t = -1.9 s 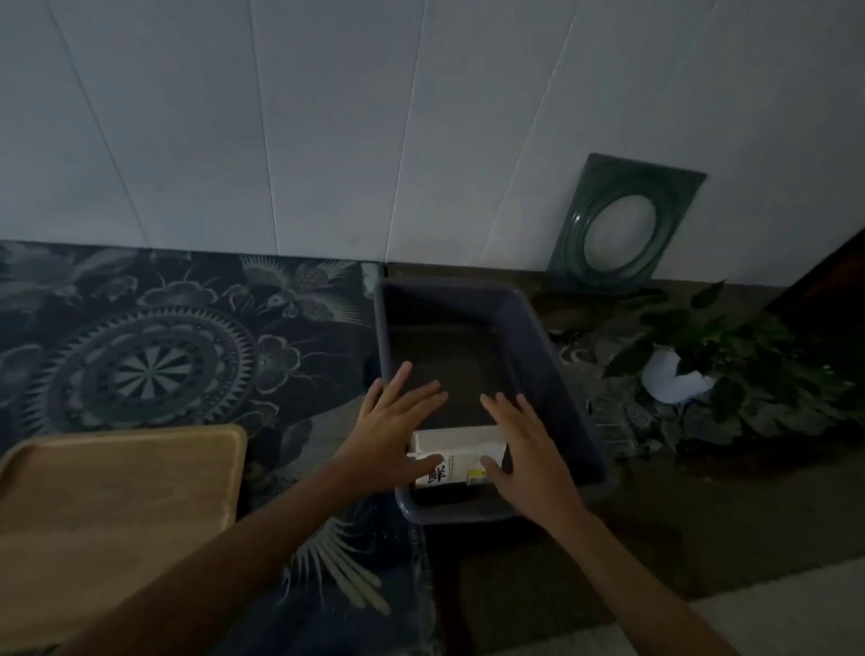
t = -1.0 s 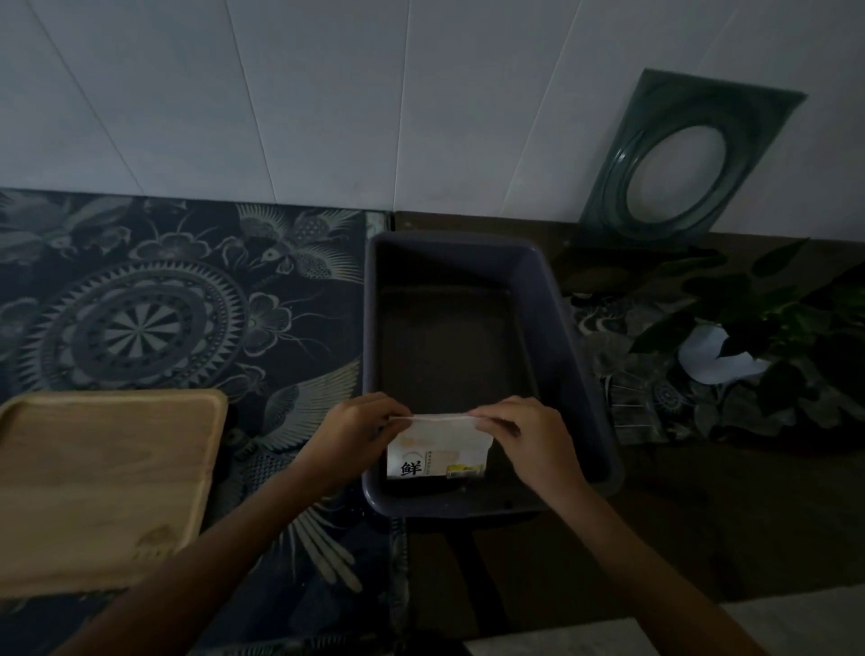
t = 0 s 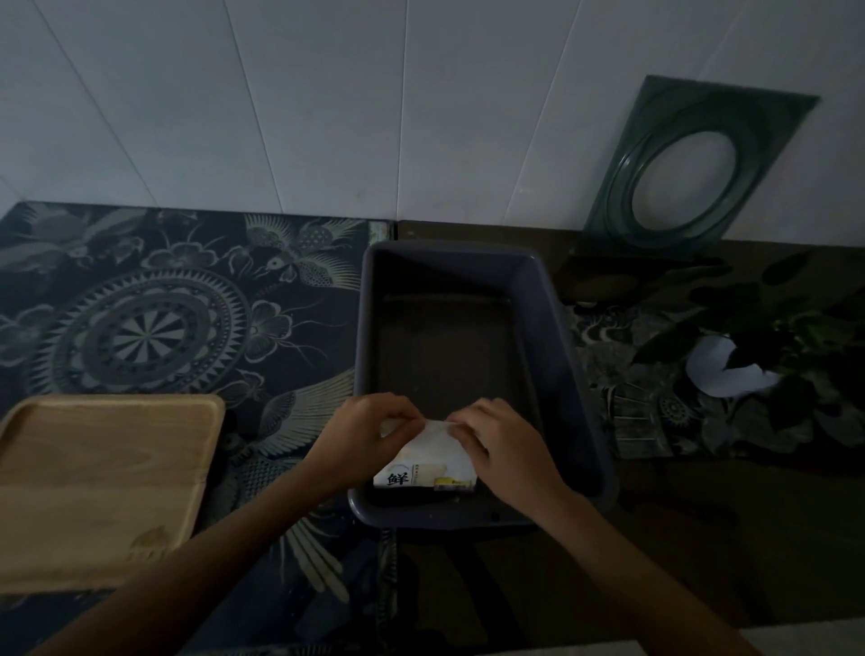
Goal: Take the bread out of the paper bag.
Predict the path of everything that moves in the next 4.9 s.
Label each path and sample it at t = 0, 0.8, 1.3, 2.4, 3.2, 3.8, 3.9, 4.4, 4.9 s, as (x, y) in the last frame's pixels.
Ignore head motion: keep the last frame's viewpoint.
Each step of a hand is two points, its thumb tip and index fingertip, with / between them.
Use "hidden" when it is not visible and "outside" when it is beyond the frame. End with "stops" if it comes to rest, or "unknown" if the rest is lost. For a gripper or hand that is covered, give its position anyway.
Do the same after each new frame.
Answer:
white paper bag: (427, 457) (427, 428) (423, 434) (422, 431) (419, 441) (419, 422) (419, 424) (423, 457) (422, 434)
bread slice stack: hidden (429, 449) (429, 449) hidden hidden (409, 425) (413, 424) (438, 409) (470, 334)
left hand: (418, 420)/(422, 425) (416, 364)/(420, 361) (402, 352)/(408, 349) (404, 372)/(410, 370) (400, 371)/(400, 350) (397, 371)/(400, 358) (399, 373)/(401, 360) (407, 377)/(409, 361) (411, 401)/(412, 332)
right hand: (453, 426)/(448, 418) (435, 492)/(445, 496) (446, 529)/(453, 522) (388, 444)/(398, 400) (400, 436)/(401, 395) (406, 436)/(412, 392) (407, 439)/(414, 388) (434, 416)/(448, 362) (478, 328)/(488, 271)

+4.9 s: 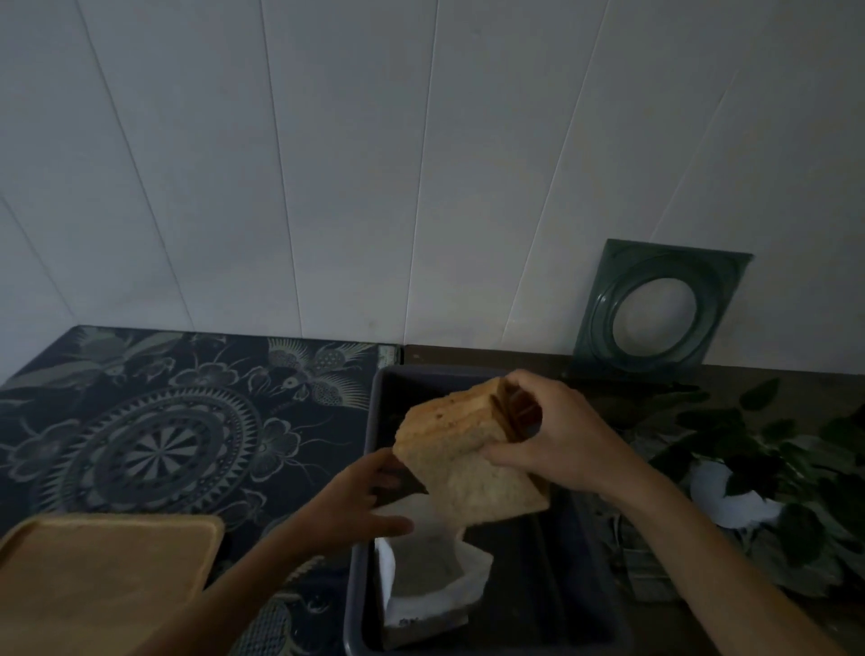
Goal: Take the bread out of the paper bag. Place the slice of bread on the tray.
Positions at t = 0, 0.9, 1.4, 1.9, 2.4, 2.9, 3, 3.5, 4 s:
bread slice stack: (468, 457) (374, 463) (222, 503) (85, 554) (70, 626) outside outside outside outside
left hand: (414, 523)/(417, 453) (333, 489)/(337, 440) (177, 516)/(198, 467) (23, 568)/(74, 512) (27, 632)/(60, 587) outside/(77, 639) outside/(76, 640) outside/(70, 645) outside
right hand: (474, 453)/(482, 403) (391, 446)/(387, 410) (241, 485)/(258, 450) (108, 542)/(158, 504) (85, 610)/(142, 582) (104, 634)/(152, 616) (101, 635)/(146, 618) (109, 650)/(138, 623) (102, 636)/(137, 611)

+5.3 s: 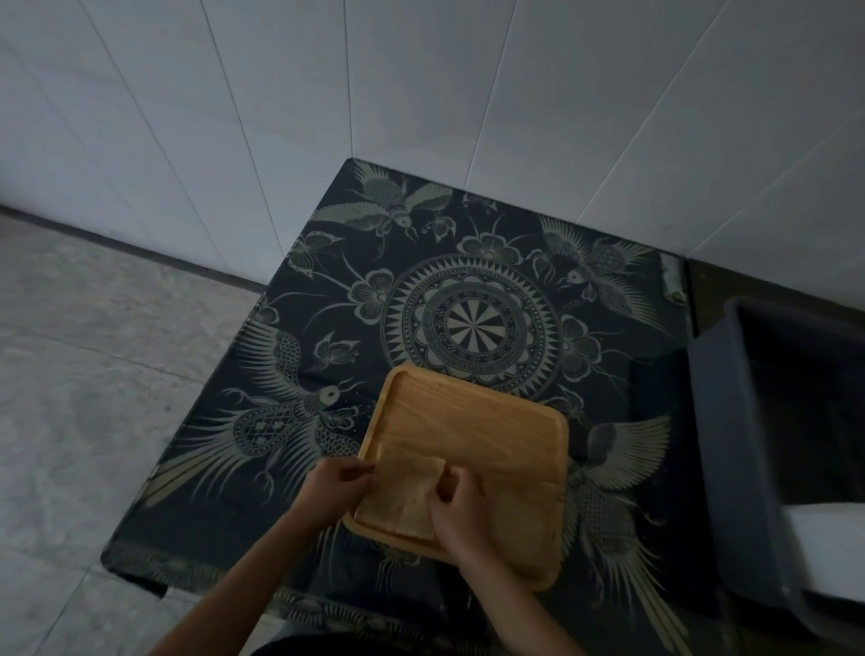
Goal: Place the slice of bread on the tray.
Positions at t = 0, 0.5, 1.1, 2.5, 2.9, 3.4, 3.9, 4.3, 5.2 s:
bread slice: hidden hidden hidden (470, 443) (430, 414) (422, 413) (424, 415) stops
left hand: (370, 478)/(374, 468) (363, 464)/(372, 462) (468, 460)/(464, 458) (445, 426)/(441, 416) (409, 397)/(404, 389) (396, 399)/(397, 397) (402, 399)/(397, 384) (449, 405)/(443, 382) (486, 526)/(479, 502)
right hand: (428, 475)/(445, 465) (424, 480)/(444, 463) (517, 471)/(520, 451) (492, 434)/(502, 429) (451, 410)/(464, 405) (445, 416)/(452, 406) (449, 420)/(459, 405) (503, 423)/(503, 408) (539, 529)/(537, 532)

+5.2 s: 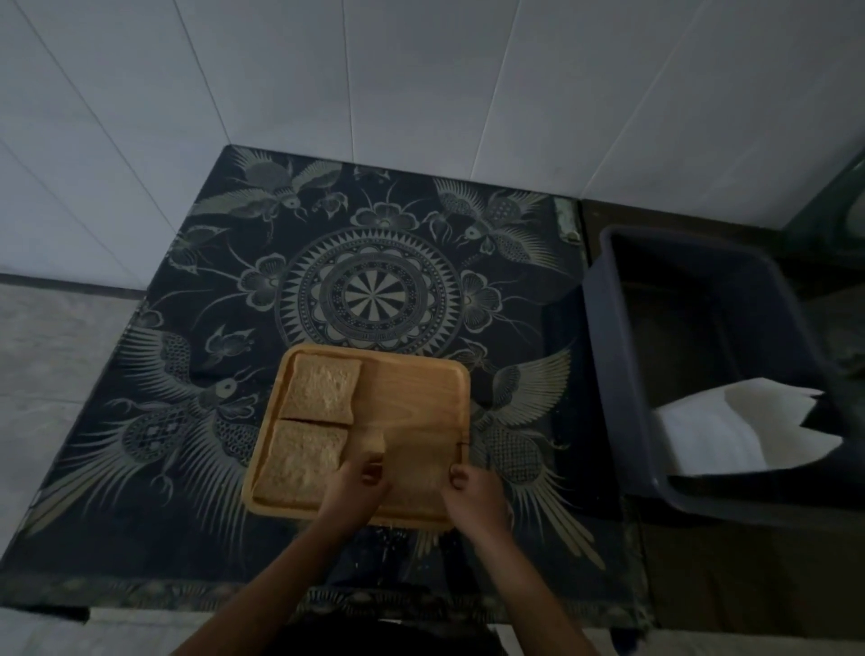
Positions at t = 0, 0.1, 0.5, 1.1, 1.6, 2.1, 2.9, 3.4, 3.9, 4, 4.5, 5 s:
bread slice stack: (414, 490) (414, 490) (414, 490) (414, 490) (414, 490) (414, 490) (414, 478) (417, 473) (402, 473) stops
bread slice: (416, 471) (416, 470) (415, 472) (427, 412) (425, 397) stops
left hand: (390, 481)/(385, 461) (386, 484)/(384, 464) (384, 487)/(383, 469) (398, 416)/(402, 407) (397, 401)/(395, 391) (395, 409)/(397, 405) (377, 431)/(386, 416) (376, 435)/(393, 424) (291, 420)/(299, 410) (276, 418)/(284, 410) (240, 444)/(262, 433) (258, 458)/(267, 439)
right hand: (440, 474)/(443, 477) (437, 478)/(445, 472) (440, 484)/(446, 473) (453, 422)/(455, 415) (445, 402)/(451, 394) (451, 405)/(449, 402) (460, 438)/(455, 432) (462, 437)/(458, 431) (425, 426)/(420, 423) (411, 425)/(407, 423) (349, 435)/(349, 434) (354, 434)/(336, 439)

